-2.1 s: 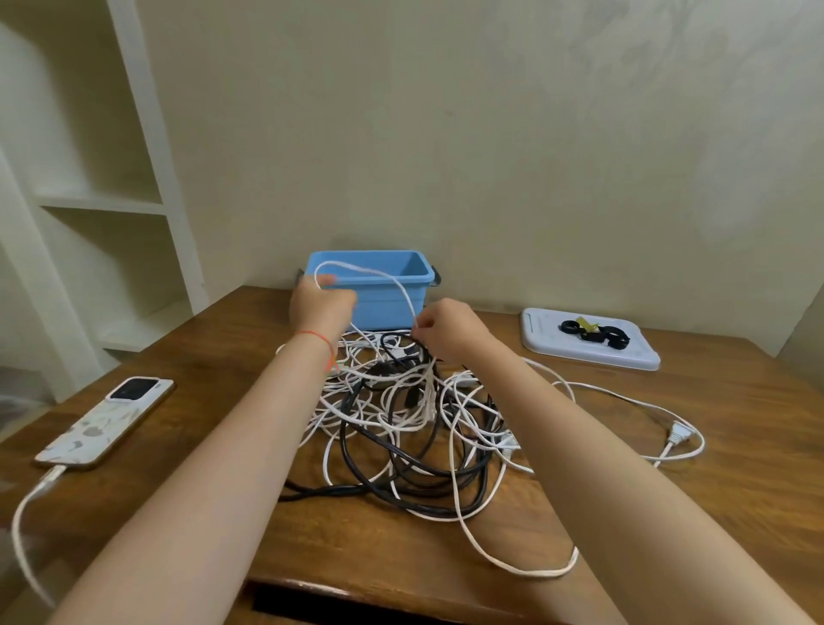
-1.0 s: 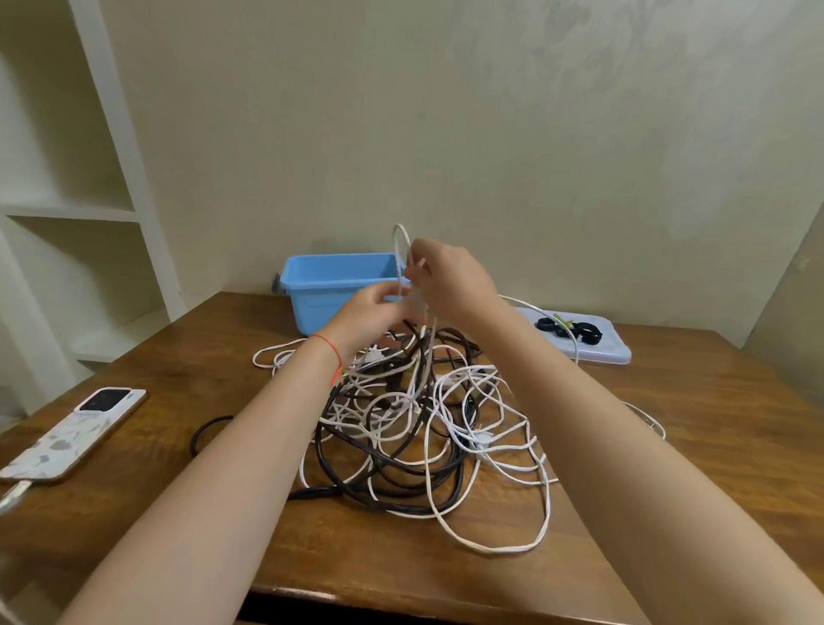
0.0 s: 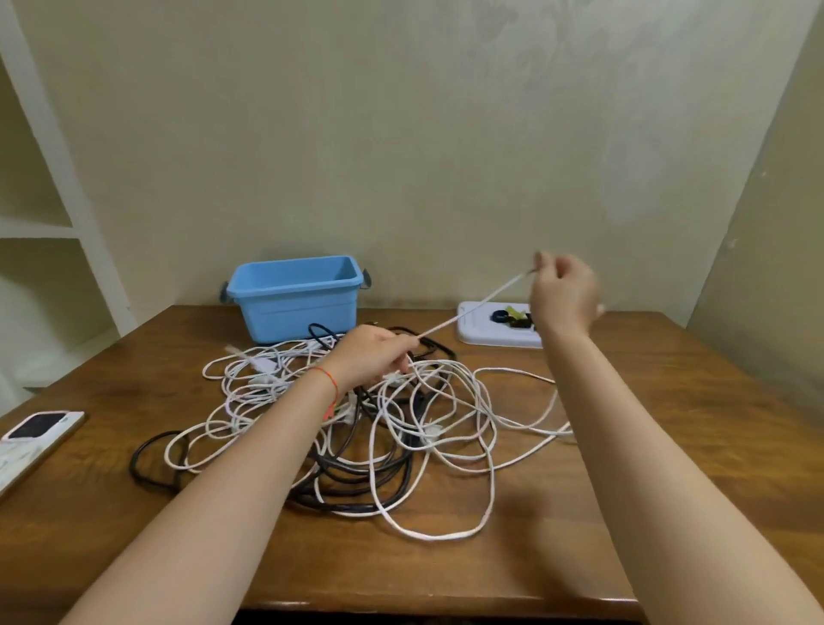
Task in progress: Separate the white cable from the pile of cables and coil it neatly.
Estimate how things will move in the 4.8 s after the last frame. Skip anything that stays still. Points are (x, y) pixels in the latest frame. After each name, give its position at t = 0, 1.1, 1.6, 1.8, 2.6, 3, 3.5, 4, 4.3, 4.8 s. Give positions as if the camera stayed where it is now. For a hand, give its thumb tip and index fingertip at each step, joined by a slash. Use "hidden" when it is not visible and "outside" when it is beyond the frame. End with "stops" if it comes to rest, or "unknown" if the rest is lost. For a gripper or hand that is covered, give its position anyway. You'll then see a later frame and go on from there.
white extension cable: (435, 387) (478, 407) (464, 400) (474, 400) (459, 403) (462, 398) (451, 392) (441, 393) (449, 396) (465, 395)
left hand: (415, 336)/(407, 371) (477, 382)/(463, 377) (433, 386)/(417, 386) (474, 364)/(469, 376) (453, 349)/(462, 364) (453, 351)/(458, 375) (385, 326)/(392, 330) (405, 319)/(415, 330) (432, 328)/(434, 351) (450, 340)/(451, 353)
right hand: (545, 257)/(535, 283) (485, 337)/(482, 367) (480, 357)/(480, 366) (472, 340)/(470, 350) (450, 378)/(438, 370) (465, 346)/(485, 356) (514, 344)/(507, 340) (443, 384)/(440, 385) (443, 371)/(441, 371) (473, 332)/(475, 343)

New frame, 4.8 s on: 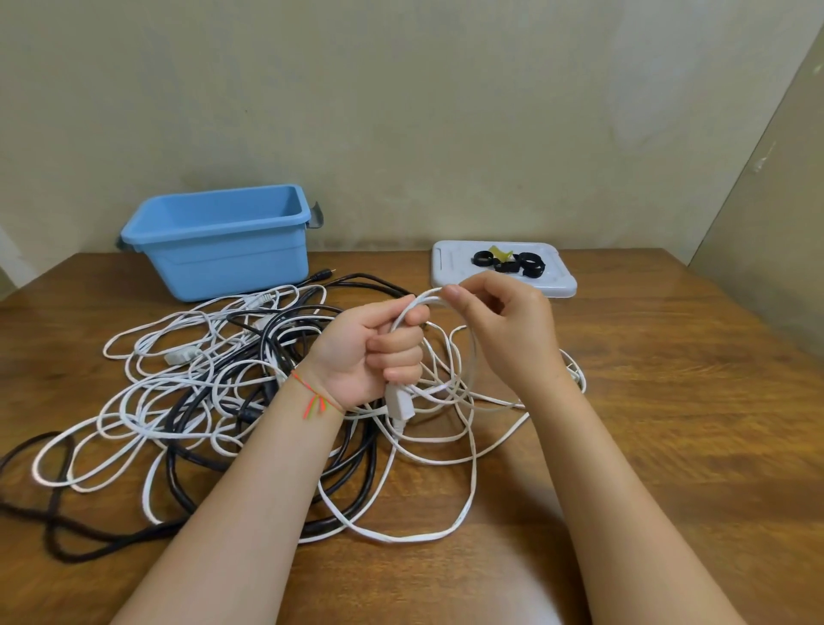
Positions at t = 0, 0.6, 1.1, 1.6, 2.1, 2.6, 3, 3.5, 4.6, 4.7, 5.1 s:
white extension cable: (438, 374) (416, 345) (395, 343) (415, 368) (440, 356) (440, 357) (450, 357) (456, 371) (426, 352) (429, 357) (432, 348)
left hand: (416, 300)/(417, 320) (352, 270)/(344, 301) (323, 267)/(330, 289) (401, 285)/(411, 319) (411, 289)/(409, 322) (413, 278)/(420, 311) (427, 290)/(434, 324) (441, 294)/(420, 345) (426, 288)/(432, 330) (430, 292)/(426, 332) (412, 281)/(400, 316)
right hand: (448, 288)/(451, 302) (499, 292)/(489, 306) (434, 355)/(436, 366) (421, 338)/(416, 353) (464, 275)/(472, 302) (470, 263)/(466, 313) (488, 258)/(492, 322) (482, 276)/(488, 317) (449, 313)/(428, 295) (457, 301)/(438, 283) (453, 295)/(445, 304)

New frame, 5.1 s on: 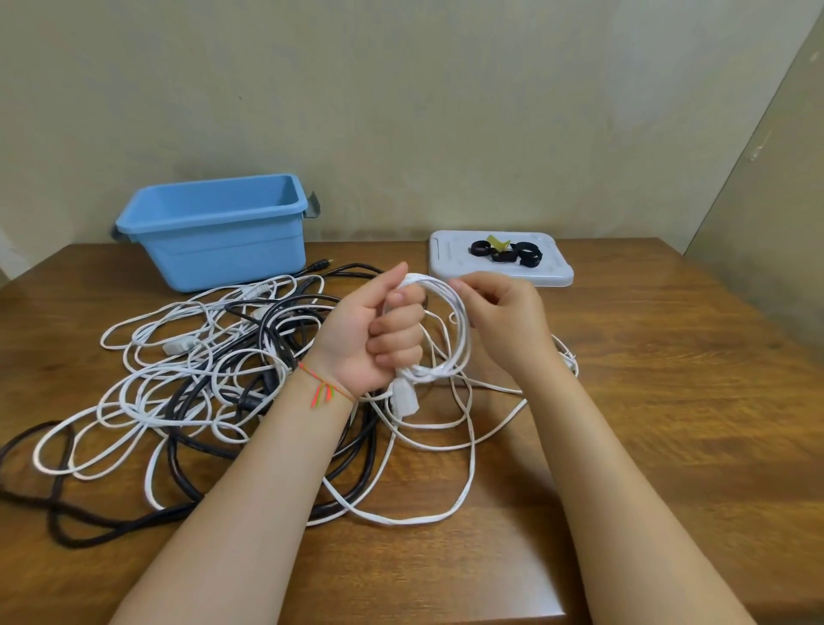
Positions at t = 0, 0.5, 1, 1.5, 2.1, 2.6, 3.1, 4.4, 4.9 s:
white extension cable: (431, 335) (360, 315) (403, 340) (431, 354) (373, 320) (385, 278) (430, 361) (358, 284) (364, 312)
left hand: (411, 268)/(400, 303) (326, 241)/(355, 270) (419, 271)/(421, 309) (435, 288)/(421, 343) (342, 239)/(362, 274) (410, 263)/(407, 305) (443, 301)/(407, 333) (314, 250)/(307, 296) (348, 243)/(357, 284)
right hand: (451, 283)/(444, 292) (410, 356)/(403, 359) (420, 295)/(431, 314) (452, 267)/(460, 283) (413, 361)/(406, 362) (419, 350)/(420, 356) (436, 281)/(456, 306) (467, 288)/(453, 292) (441, 330)/(447, 335)

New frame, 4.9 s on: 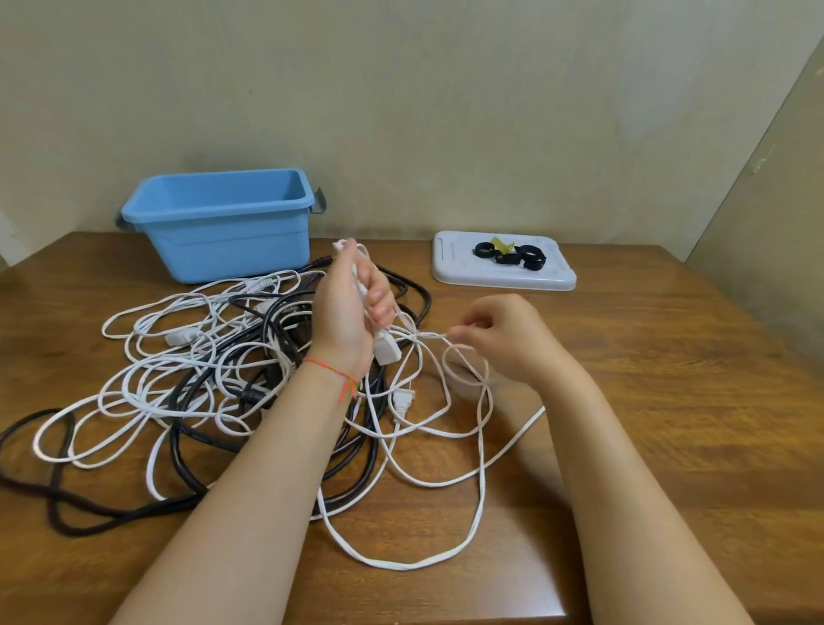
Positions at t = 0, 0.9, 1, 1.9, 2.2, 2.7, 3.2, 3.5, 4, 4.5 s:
white extension cable: (371, 309) (395, 300) (363, 294) (417, 319) (426, 342) (439, 345) (348, 284) (372, 256) (415, 318) (438, 357)
left hand: (357, 240)/(366, 280) (360, 250)/(352, 290) (316, 253)/(321, 286) (433, 269)/(428, 312) (448, 285)/(436, 335) (434, 281)/(418, 329) (313, 241)/(330, 267) (398, 250)/(404, 275) (451, 282)/(423, 325) (460, 319)/(431, 347)
right hand: (447, 329)/(451, 335) (483, 311)/(480, 316) (503, 304)/(501, 307) (426, 353)/(419, 368) (443, 314)/(448, 322) (461, 280)/(457, 286) (455, 335)/(448, 334) (436, 359)/(412, 353) (487, 278)/(495, 291) (496, 256)/(484, 260)

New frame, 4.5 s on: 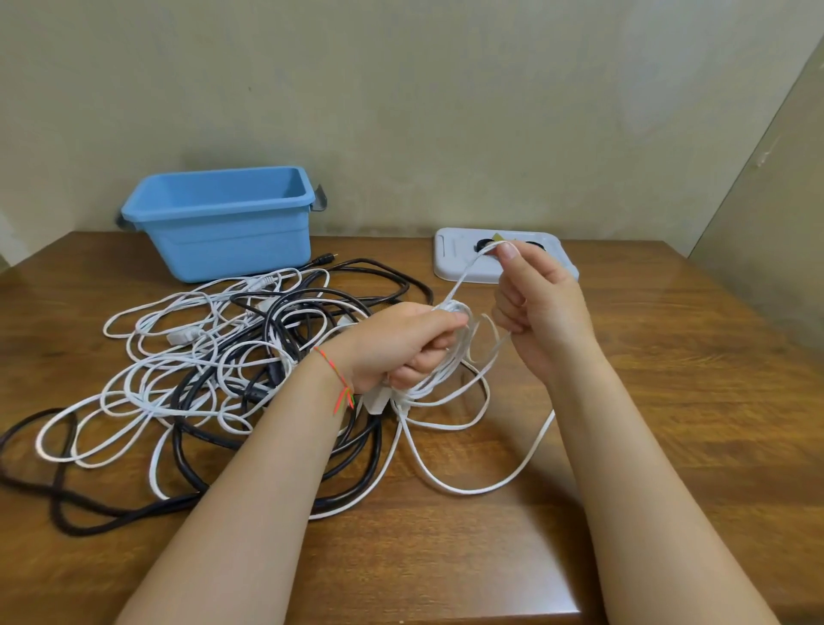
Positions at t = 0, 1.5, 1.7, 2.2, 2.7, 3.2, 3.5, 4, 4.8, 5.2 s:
white extension cable: (440, 354) (359, 266) (385, 291) (409, 306) (429, 348) (384, 292) (368, 289) (362, 281) (378, 261) (426, 317)
left hand: (463, 316)/(434, 344) (416, 268)/(395, 300) (453, 352)/(402, 331) (429, 294)/(410, 327) (432, 279)/(394, 332) (342, 250)/(339, 288) (316, 259)/(326, 289) (318, 243)/(340, 278) (424, 261)/(406, 299) (455, 329)/(425, 344)
right hand: (499, 252)/(487, 256) (504, 319)/(492, 313) (547, 304)/(542, 301) (442, 328)/(422, 310) (445, 285)/(465, 313) (462, 298)/(448, 306) (472, 306)/(467, 313) (436, 341)/(439, 352) (444, 335)/(436, 336) (484, 286)/(491, 283)

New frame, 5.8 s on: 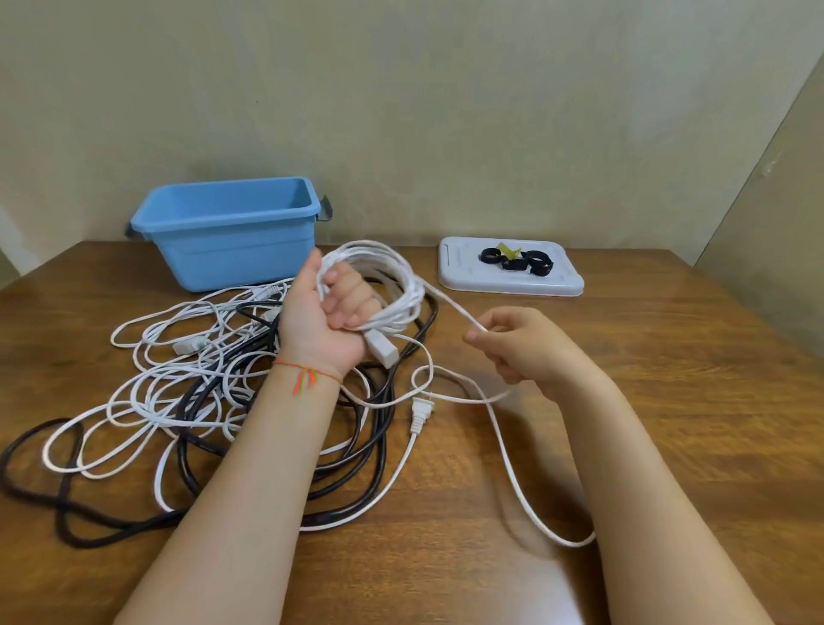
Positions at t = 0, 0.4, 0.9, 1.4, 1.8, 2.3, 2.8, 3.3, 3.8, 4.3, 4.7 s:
white extension cable: (373, 287) (355, 292) (402, 283) (455, 378) (446, 349) (384, 299) (415, 287) (451, 356) (400, 293) (388, 311) (405, 326)
left hand: (327, 249)/(336, 280) (308, 249)/(331, 280) (431, 282)/(422, 318) (472, 358)/(439, 372) (452, 293)/(449, 336) (366, 248)/(374, 273) (443, 291)/(439, 302) (443, 276)/(448, 340) (358, 235)/(384, 277) (388, 267)/(396, 280) (405, 263)/(432, 298)
right hand: (464, 333)/(468, 340) (465, 351)/(470, 362) (439, 384)/(422, 380) (482, 300)/(481, 304) (513, 285)/(522, 305) (439, 380)/(427, 388) (435, 359)/(431, 369) (502, 269)/(495, 287) (438, 353)/(426, 362) (412, 355)/(402, 337) (392, 346)/(416, 321)

